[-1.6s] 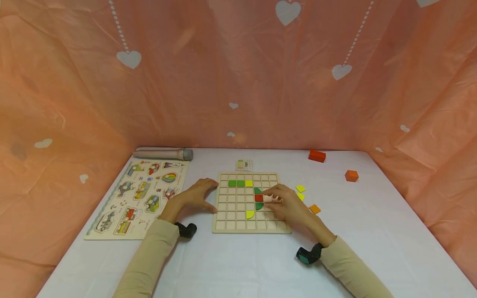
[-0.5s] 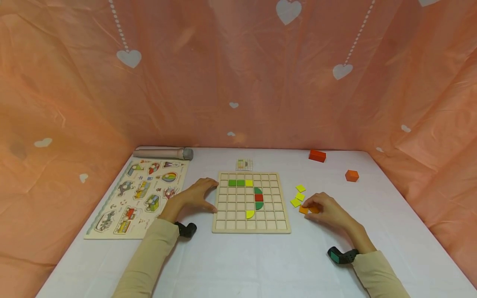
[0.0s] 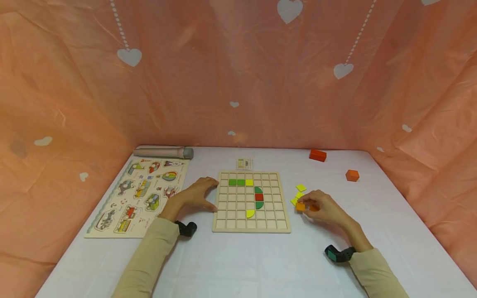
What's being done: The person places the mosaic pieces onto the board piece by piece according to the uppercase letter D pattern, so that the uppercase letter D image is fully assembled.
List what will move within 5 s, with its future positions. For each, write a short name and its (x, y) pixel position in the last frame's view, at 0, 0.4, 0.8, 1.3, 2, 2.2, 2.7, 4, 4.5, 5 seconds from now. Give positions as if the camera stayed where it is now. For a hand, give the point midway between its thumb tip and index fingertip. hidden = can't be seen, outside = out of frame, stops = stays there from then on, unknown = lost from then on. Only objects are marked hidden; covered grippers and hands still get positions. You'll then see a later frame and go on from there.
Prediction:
orange square tile: (300, 207) (269, 204) (248, 209) (240, 214) stops
orange square tile: (315, 208) (315, 208) (315, 208) (315, 208) (315, 208) (315, 208) (315, 208) (315, 209) (297, 202) (258, 203)
right hand: (298, 208) (268, 205) (246, 211) (239, 217) (250, 199) (264, 193) (297, 189) (312, 211) (293, 204) (254, 205)

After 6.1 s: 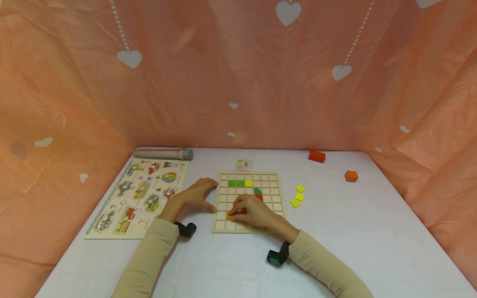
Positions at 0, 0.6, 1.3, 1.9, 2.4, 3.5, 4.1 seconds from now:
yellow square tile: (300, 189) (300, 189) (301, 188) (301, 188) (300, 187) (237, 197) (230, 207)
right hand: (226, 219) (232, 207) (281, 180) (298, 186) (296, 188) (231, 199) (226, 207)

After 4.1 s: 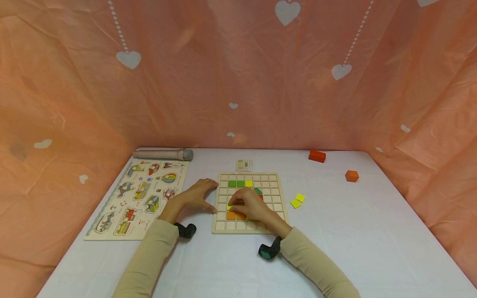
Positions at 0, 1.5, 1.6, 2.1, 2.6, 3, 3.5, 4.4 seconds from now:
right hand: (226, 207) (236, 197) (242, 193) (278, 184) (302, 188) (304, 196) (300, 200) (297, 200)

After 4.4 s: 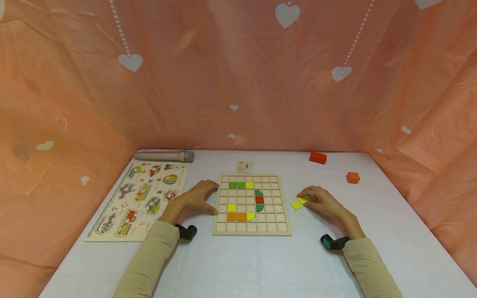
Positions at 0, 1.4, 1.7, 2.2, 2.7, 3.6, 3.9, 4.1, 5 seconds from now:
yellow square tile: (303, 200) (248, 193) (238, 195) (233, 199) stops
right hand: (298, 201) (244, 192) (235, 196) (230, 200) (229, 200) (261, 183) (280, 182) (290, 183) (296, 204)

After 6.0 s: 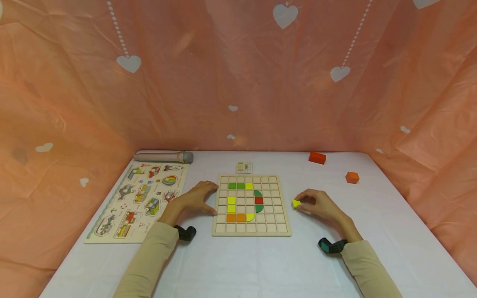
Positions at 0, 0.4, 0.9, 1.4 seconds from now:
yellow square tile: (296, 203) (281, 192) (249, 187) hidden
right hand: (293, 205) (277, 193) (247, 188) unknown

